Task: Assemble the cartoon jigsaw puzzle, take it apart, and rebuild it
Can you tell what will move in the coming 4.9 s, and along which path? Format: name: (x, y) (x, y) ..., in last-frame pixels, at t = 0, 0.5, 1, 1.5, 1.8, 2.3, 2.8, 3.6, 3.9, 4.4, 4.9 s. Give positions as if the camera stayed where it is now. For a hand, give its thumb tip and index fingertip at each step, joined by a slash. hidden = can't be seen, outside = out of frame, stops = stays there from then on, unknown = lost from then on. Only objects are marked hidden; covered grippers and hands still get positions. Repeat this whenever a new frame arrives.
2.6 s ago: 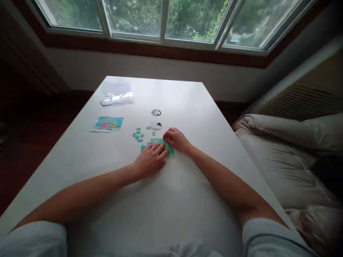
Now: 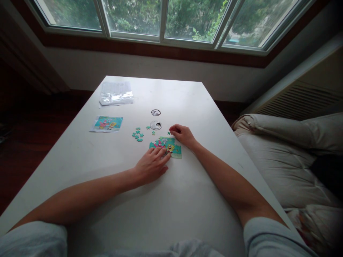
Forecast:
left hand: (167, 166)/(171, 155) (165, 163)/(167, 153) (164, 161)/(166, 153) (164, 161)/(166, 153) (164, 162)/(167, 153) (168, 166)/(172, 158) (162, 149)/(167, 145) (154, 141)/(159, 138) (152, 139)/(156, 137) (152, 138)/(150, 139) (150, 137)/(153, 136)
right hand: (171, 132)/(169, 131) (172, 132)/(170, 130) (172, 133)/(171, 133) (173, 136)/(170, 136) (173, 135)/(170, 135) (168, 138)/(165, 137) (172, 138)/(168, 138) stops

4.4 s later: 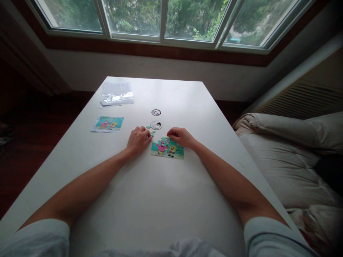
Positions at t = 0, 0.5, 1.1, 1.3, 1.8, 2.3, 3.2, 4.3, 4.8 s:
small teal jigsaw piece: hidden (152, 136) (153, 137) (155, 138) (156, 140) (158, 140) (158, 141) (159, 142) hidden
left hand: (152, 137)/(150, 138) (150, 137)/(153, 136) (154, 138)/(154, 139) (154, 137)/(154, 138) (154, 139)/(157, 138) (154, 139)/(158, 138) (155, 140)/(159, 141) (156, 141)/(160, 142) (155, 143)/(159, 146)

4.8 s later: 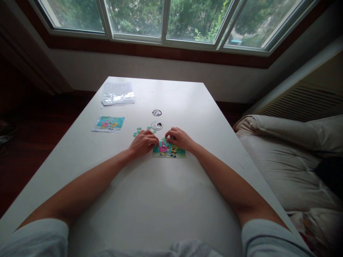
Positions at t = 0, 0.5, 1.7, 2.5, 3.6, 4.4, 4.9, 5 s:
partly assembled cartoon jigsaw puzzle: (169, 148) (169, 149) (169, 143) (165, 140) (165, 141) (164, 145) stops
left hand: (155, 143)/(159, 146) (156, 145)/(159, 146) (158, 146)/(162, 140) (147, 132)/(150, 126) (140, 127)/(147, 126) (144, 127)/(147, 125) (147, 131)/(149, 129) (147, 130)/(149, 128)

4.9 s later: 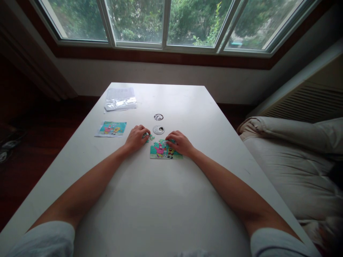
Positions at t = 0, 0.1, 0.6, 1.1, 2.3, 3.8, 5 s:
small teal jigsaw piece: hidden hidden (143, 133) (144, 133) (151, 138) (152, 140) (157, 143)
left hand: (149, 136)/(151, 134) (149, 135)/(151, 133) (141, 132)/(147, 132) (143, 133)/(146, 133) (151, 139)/(153, 138) (151, 141)/(152, 139) (155, 143)/(157, 142)

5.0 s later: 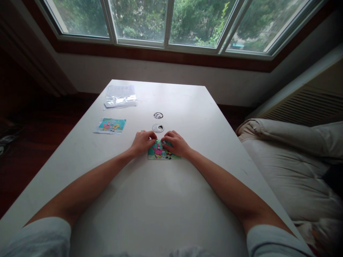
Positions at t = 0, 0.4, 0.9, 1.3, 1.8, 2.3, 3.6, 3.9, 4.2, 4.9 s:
left hand: (154, 140)/(157, 140) (155, 141)/(156, 140) (155, 140)/(157, 141) (146, 133)/(149, 130) (151, 137)/(153, 136) (150, 139)/(153, 137) (152, 140)/(154, 140) (153, 140)/(154, 141) (153, 141)/(154, 141) (141, 131)/(144, 130)

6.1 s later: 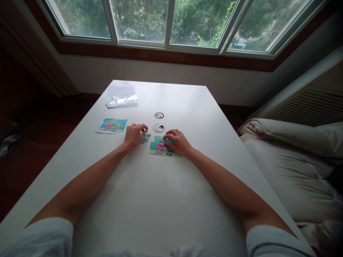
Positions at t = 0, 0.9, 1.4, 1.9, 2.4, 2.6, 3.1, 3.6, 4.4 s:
small teal jigsaw piece: (146, 131) (152, 133) (153, 133) (154, 134) (153, 134) (153, 136) hidden hidden hidden
left hand: (146, 132)/(148, 131) (152, 133)/(155, 133) (152, 134)/(155, 132) (153, 134)/(155, 133) (152, 134)/(154, 134) (152, 136)/(154, 136) (154, 137)/(156, 137) (150, 135)/(155, 133) (138, 131)/(141, 131)

